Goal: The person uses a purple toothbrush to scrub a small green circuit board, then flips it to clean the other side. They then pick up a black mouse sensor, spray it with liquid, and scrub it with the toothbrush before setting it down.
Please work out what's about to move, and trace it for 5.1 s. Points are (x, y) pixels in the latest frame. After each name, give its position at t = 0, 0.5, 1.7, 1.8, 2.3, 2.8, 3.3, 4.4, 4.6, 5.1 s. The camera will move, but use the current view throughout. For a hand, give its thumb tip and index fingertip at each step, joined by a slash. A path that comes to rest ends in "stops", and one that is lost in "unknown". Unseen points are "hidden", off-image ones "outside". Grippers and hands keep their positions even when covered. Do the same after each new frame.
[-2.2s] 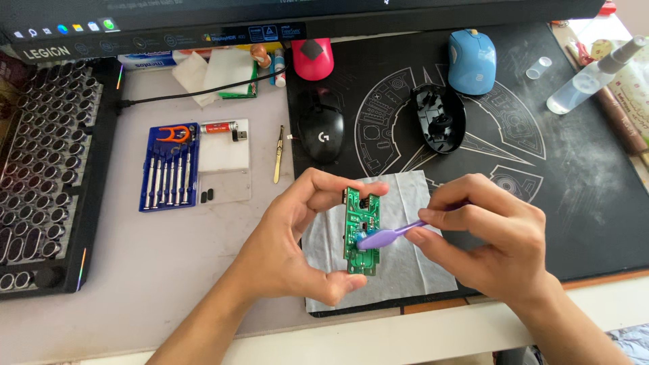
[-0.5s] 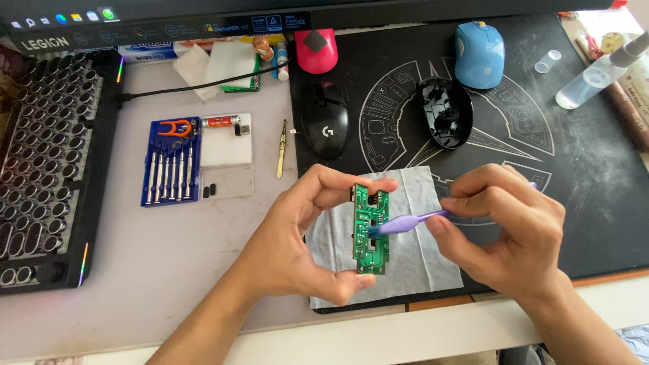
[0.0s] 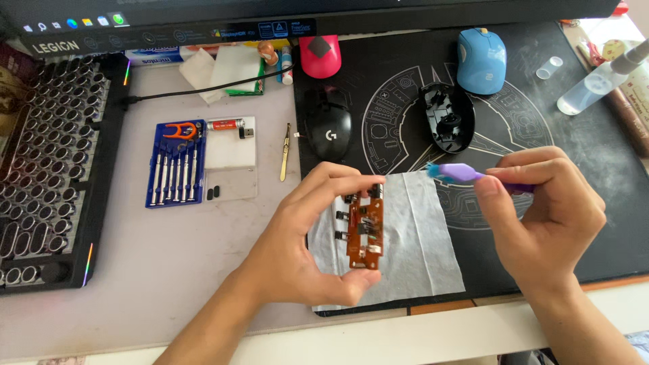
purple toothbrush: (485, 179) (434, 210) (424, 210) (419, 210) (418, 207) (415, 211) (425, 205) (411, 216) (421, 208) (410, 217)
green and orange circuit board: (364, 228) (370, 243) (365, 238) (366, 239) (363, 232) (364, 232) (354, 225) (358, 232) (354, 228) (354, 228)
left hand: (369, 277)/(383, 185) (379, 287)/(386, 206) (376, 277)/(376, 200) (377, 278)/(377, 202) (376, 269)/(372, 196) (377, 270)/(373, 198) (369, 263)/(360, 191) (370, 273)/(368, 199) (366, 267)/(362, 194) (368, 268)/(361, 195)
right hand: (483, 174)/(499, 184) (425, 211)/(442, 205) (415, 211)/(433, 209) (410, 212)/(428, 210) (407, 209)/(425, 209) (402, 214)/(417, 211) (417, 207)/(432, 205) (399, 221)/(416, 219) (416, 209)/(436, 208) (401, 222)/(418, 217)

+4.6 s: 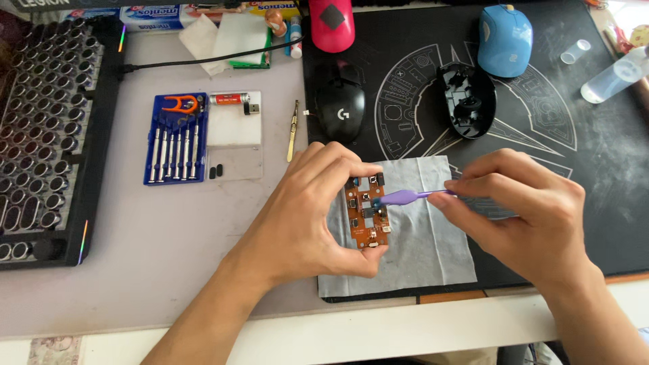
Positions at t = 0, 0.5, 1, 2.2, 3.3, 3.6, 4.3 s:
purple toothbrush: (438, 193) (426, 202) (434, 196) (434, 203) (427, 209) (426, 206) (432, 205)
green and orange circuit board: (367, 211) (368, 211) (365, 210) (357, 203) (359, 196) (364, 200) (353, 196)
left hand: (378, 252)/(378, 176) (380, 253)/(377, 177) (377, 251)/(375, 177) (372, 243)/(364, 173) (376, 234)/(355, 162) (385, 229)/(359, 164) (384, 237)/(345, 159)
right hand: (433, 194)/(454, 194) (416, 206)/(435, 203) (425, 199)/(446, 197) (423, 207)/(443, 201) (415, 213)/(433, 207) (411, 209)/(433, 205) (418, 208)/(439, 204)

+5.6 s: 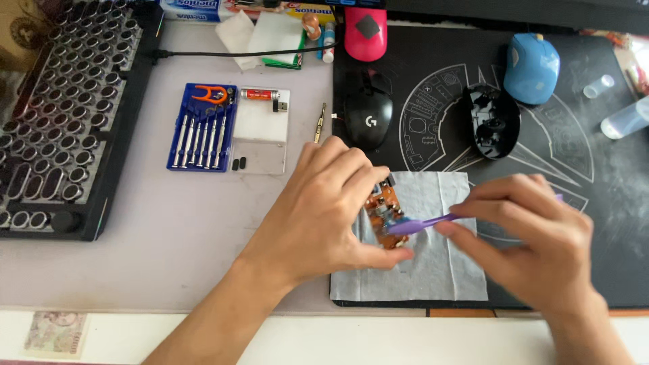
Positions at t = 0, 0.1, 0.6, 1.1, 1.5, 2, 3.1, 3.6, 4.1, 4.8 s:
purple toothbrush: (450, 217) (449, 217) (437, 218) (441, 215) (450, 213) (453, 210) (430, 198) (464, 200) (471, 210) (445, 222)
green and orange circuit board: (385, 211) (383, 209) (390, 213) (387, 217) (388, 217) (387, 216) (387, 216) (392, 220) (402, 230) (407, 239)
left hand: (411, 256)/(382, 173) (407, 250)/(380, 173) (402, 247)/(390, 189) (412, 263)/(390, 182) (412, 262)/(390, 188) (409, 265)/(389, 190) (409, 268)/(391, 175) (413, 273)/(402, 177) (422, 281)/(416, 185) (430, 290)/(418, 194)
right hand: (434, 225)/(455, 216) (435, 224)/(456, 217) (425, 221)/(444, 216) (433, 216)/(450, 214) (444, 214)/(465, 212) (447, 211)/(466, 208) (426, 198)/(443, 206) (459, 200)/(480, 207) (465, 212)/(487, 212) (438, 222)/(456, 223)

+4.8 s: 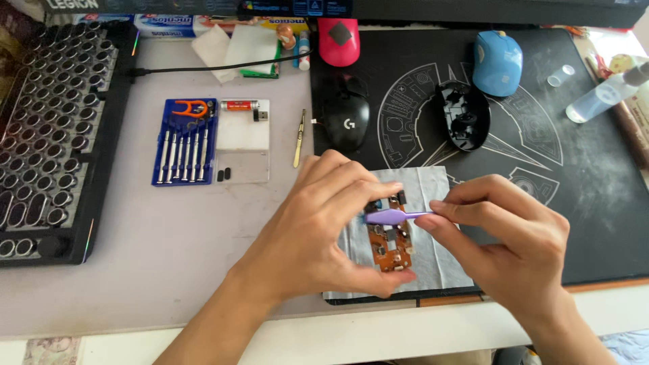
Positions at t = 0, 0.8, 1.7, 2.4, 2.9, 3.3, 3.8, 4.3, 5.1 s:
purple toothbrush: (426, 214) (421, 214) (418, 211) (443, 211) (442, 206) (438, 222) (426, 244) (431, 236) (452, 234)
green and orange circuit board: (389, 233) (393, 237) (383, 228) (370, 208) (383, 227) (383, 251) (392, 309) (383, 309) (376, 286)
left hand: (415, 280)/(396, 189) (415, 285)/(408, 195) (403, 272)/(398, 188) (391, 252)/(383, 173) (393, 269)/(399, 190) (392, 294)/(409, 222) (367, 335)/(421, 298) (370, 340)/(411, 290) (373, 339)/(411, 262)
right hand: (419, 215)/(436, 214) (410, 218)/(432, 219) (410, 217)/(426, 214) (436, 214)/(454, 208) (430, 209)/(449, 203) (430, 227)/(444, 214) (451, 228)/(427, 240) (447, 228)/(433, 232) (467, 226)/(456, 231)

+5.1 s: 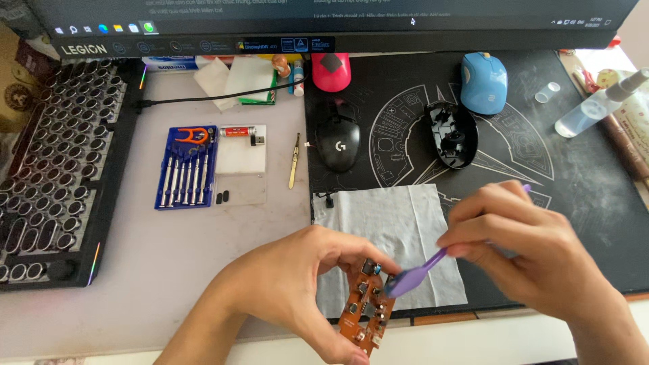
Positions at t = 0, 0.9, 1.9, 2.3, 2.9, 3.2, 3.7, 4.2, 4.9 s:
purple toothbrush: (442, 252) (457, 239) (524, 204) (547, 206) (518, 210) (503, 212) (498, 217) (526, 235) (526, 224)
green and orange circuit board: (367, 306) (366, 296) (360, 185) (393, 139) (382, 143) stops
left hand: (362, 359)/(402, 281) (364, 350)/(403, 267) (384, 219)/(364, 152) (414, 170)/(398, 113) (406, 165)/(386, 105) (335, 168)/(336, 164) (323, 205)/(325, 191) (468, 188)/(454, 99) (450, 150)/(460, 132)
right hand: (456, 244)/(446, 249) (465, 228)/(458, 236) (470, 210)/(477, 204) (478, 211)/(482, 205) (471, 215)/(473, 206) (466, 217)/(468, 208) (462, 217)/(465, 212) (464, 239)/(470, 234) (457, 234)/(464, 230)

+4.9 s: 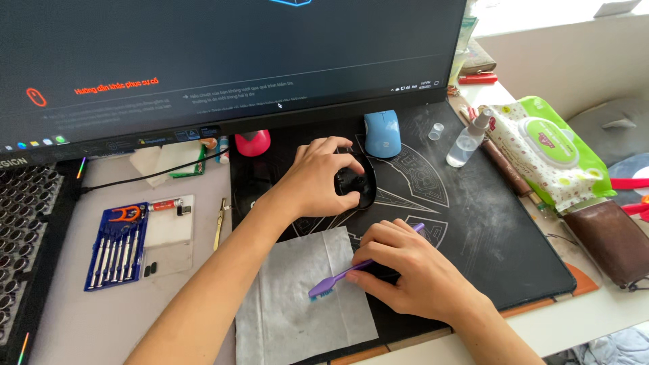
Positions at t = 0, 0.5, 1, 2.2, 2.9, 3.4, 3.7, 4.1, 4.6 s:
purple toothbrush: (365, 264) (368, 263) (353, 262) (344, 261) stops
black mouse scroll wheel: hidden (349, 173) (290, 242) (293, 303) (299, 293) (312, 279) (315, 278) (311, 282) (311, 294)
left hand: (353, 195)/(362, 177) (357, 183)/(356, 174) (283, 244)/(304, 229) (307, 326)/(286, 293) (299, 314)/(296, 279) (304, 300)/(310, 274) (306, 294)/(316, 272) (306, 295)/(313, 282) (303, 305)/(313, 296)
right hand: (348, 274)/(356, 269) (348, 273)/(357, 270) (348, 271)/(355, 265) (453, 175)/(468, 173) (310, 301)/(315, 280) (323, 289)/(320, 268) (323, 285)/(319, 268) (318, 292)/(310, 270) (319, 300)/(311, 281)

